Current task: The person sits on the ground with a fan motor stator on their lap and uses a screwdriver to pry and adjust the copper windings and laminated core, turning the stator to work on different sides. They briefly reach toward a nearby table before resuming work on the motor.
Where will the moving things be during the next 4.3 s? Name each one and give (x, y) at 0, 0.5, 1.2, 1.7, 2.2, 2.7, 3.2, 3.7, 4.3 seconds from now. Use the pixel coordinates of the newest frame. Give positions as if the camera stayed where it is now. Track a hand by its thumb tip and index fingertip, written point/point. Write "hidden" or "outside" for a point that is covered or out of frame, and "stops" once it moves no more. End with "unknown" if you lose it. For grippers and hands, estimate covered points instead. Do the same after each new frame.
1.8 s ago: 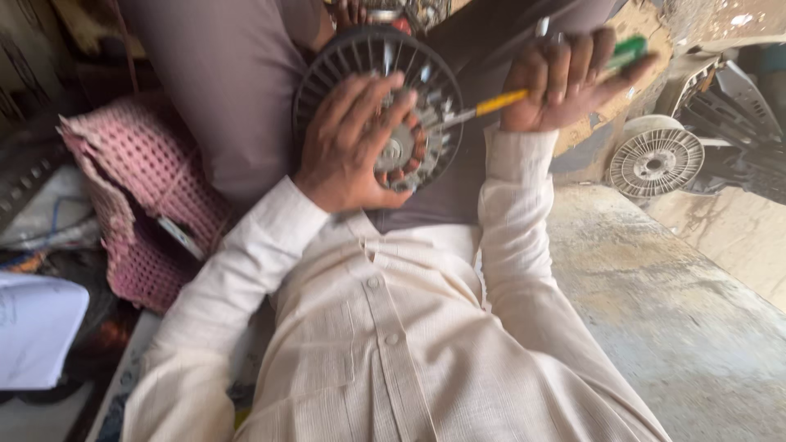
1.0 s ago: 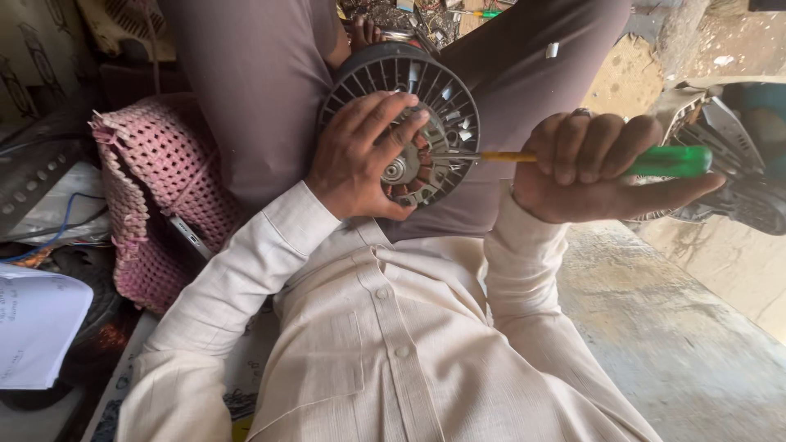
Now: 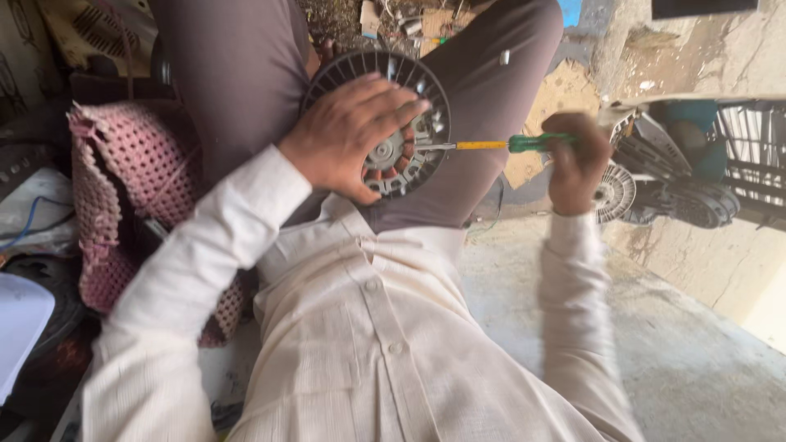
fan motor stator with copper windings and round black ribbed base: (387, 147) (384, 139) (377, 134) (387, 146) (386, 139) (391, 137) (380, 126) (379, 118) (380, 116)
long screwdriver with yellow shaft and green handle: (497, 145) (460, 204) (454, 207) (442, 206) (443, 205) (463, 209) (438, 212) (415, 197) (420, 198)
left hand: (377, 191)/(423, 102) (409, 76)/(389, 38) (407, 78)/(390, 41) (419, 86)/(405, 49) (421, 80)/(404, 41) (395, 190)/(420, 90) (398, 176)/(398, 72) (395, 161)/(390, 60) (391, 159)/(388, 47)
right hand: (552, 132)/(546, 124) (466, 227)/(467, 212) (460, 230)/(460, 236) (444, 211)/(452, 236) (439, 211)/(445, 229) (483, 224)/(449, 202) (468, 224)/(428, 210) (438, 199)/(405, 184) (439, 200)/(409, 197)

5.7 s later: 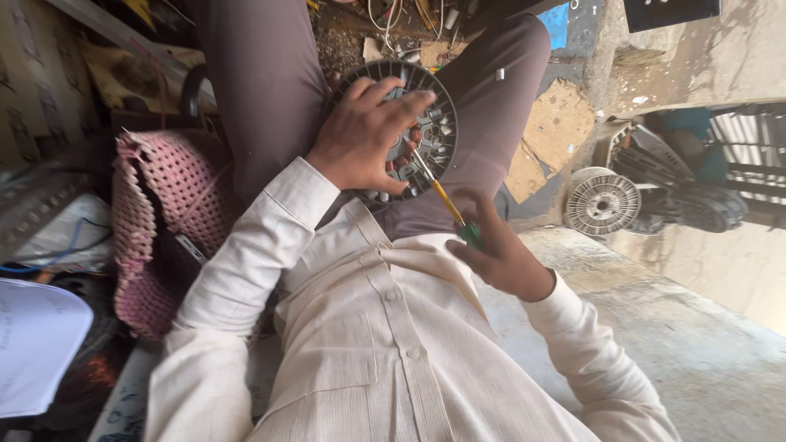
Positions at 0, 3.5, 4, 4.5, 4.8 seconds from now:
long screwdriver with yellow shaft and green handle: (447, 203) (459, 96) (546, 112) (523, 119) (509, 119)
right hand: (448, 245)/(454, 193) (497, 40)/(509, 44) (672, 78)/(627, 86) (629, 87)/(607, 84) (615, 81)/(588, 81)

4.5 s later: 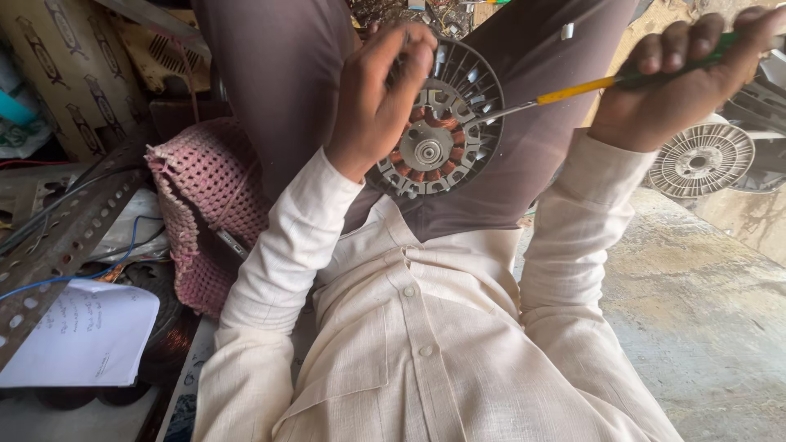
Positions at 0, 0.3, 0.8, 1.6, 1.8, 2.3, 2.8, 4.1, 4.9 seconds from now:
fan motor stator with copper windings and round black ribbed base: (429, 145) (433, 145) (434, 148) (435, 146) (436, 146) (433, 144) (430, 144) (426, 134) (403, 136)
long screwdriver with yellow shaft and green handle: (602, 83) (576, 92) (579, 99) (533, 104) (556, 120) (499, 101) (457, 116) (468, 84) (572, 91)
left hand: (427, 49)/(431, 47) (469, 190)/(450, 76) (465, 189)/(448, 90) (474, 168)/(450, 97) (476, 175)/(453, 103) (473, 166)/(452, 94) (469, 164)/(446, 92) (459, 154)/(442, 91) (417, 158)/(389, 97)
right hand: (771, 38)/(735, 33) (750, 30)/(705, 31) (744, 3)/(705, 10) (652, 12)/(666, 1) (666, 20)/(691, 5) (621, 30)/(626, 20) (716, 22)/(687, 22) (578, 34)/(546, 52) (749, 72)/(719, 72)

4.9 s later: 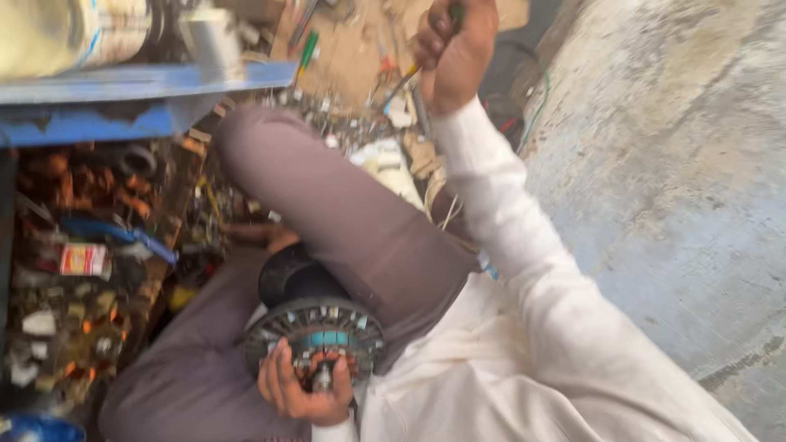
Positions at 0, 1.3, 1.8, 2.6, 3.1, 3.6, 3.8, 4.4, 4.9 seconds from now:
fan motor stator with copper windings and round black ribbed base: (319, 361) hidden hidden (341, 356) (326, 389) (320, 417) stops
long screwdriver with yellow shaft and green handle: (418, 64) (408, 80) (410, 81) (410, 81) (410, 81) hidden hidden hidden hidden
short flat screwdriver with green handle: (303, 61) (303, 61) (307, 77) (334, 95) outside outside outside outside outside
right hand: outside/(455, 7) (315, 42)/(316, 36) (312, 63)/(316, 63) (344, 87)/(338, 98) (354, 384)/(337, 370) (400, 415)/(375, 407) outside (388, 438)/(377, 420) (391, 411)/(392, 390)

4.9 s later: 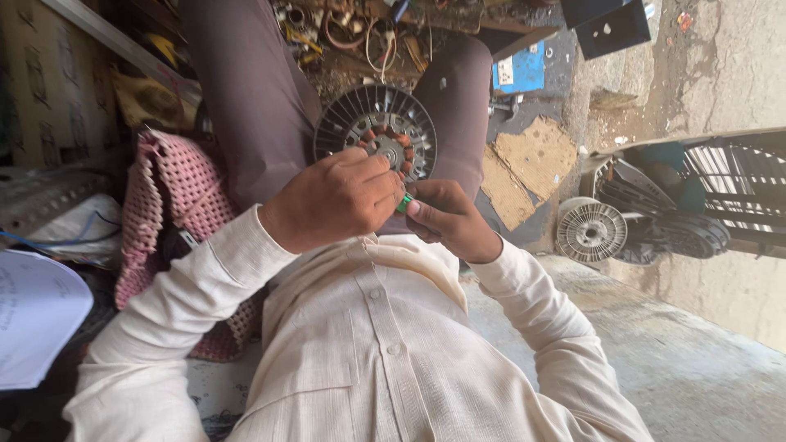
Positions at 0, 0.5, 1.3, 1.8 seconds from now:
fan motor stator with copper windings and round black ribbed base: (384, 147) (385, 157) (379, 164) (377, 163)
short flat screwdriver with green handle: (403, 200) (461, 185) (446, 186) (449, 182)
left hand: (389, 194)/(392, 190) (409, 144)/(402, 110) (423, 165)/(428, 146) (423, 161)/(421, 143)
right hand: (411, 209)/(401, 213) (472, 204)/(471, 180) (454, 197)/(448, 172) (467, 172)/(462, 166)

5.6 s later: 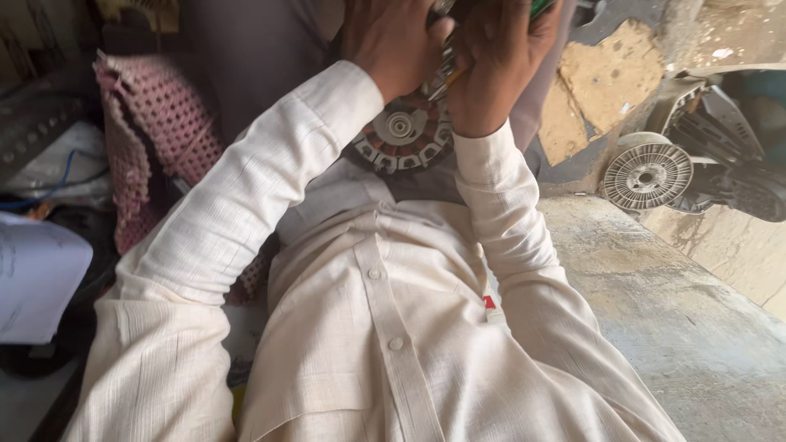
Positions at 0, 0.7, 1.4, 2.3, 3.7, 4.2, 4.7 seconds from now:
fan motor stator with copper windings and round black ribbed base: (400, 124) (417, 113) (408, 103) (389, 79) (409, 108) stops
short flat screwdriver with green handle: (481, 52) (497, 107) (442, 165) (386, 142) (535, 209) (487, 170) (456, 176)
left hand: (456, 18)/outside (414, 165)/(447, 53) (427, 144)/(425, 51) (425, 115)/outside (422, 146)/(439, 49) (425, 149)/(438, 52) (421, 148)/(432, 52)
right hand: outside (515, 115)/(528, 104) (462, 175)/(450, 196) (388, 158)/(368, 178) (505, 192)/(507, 181) (477, 194)/(484, 188) (458, 198)/(471, 203)

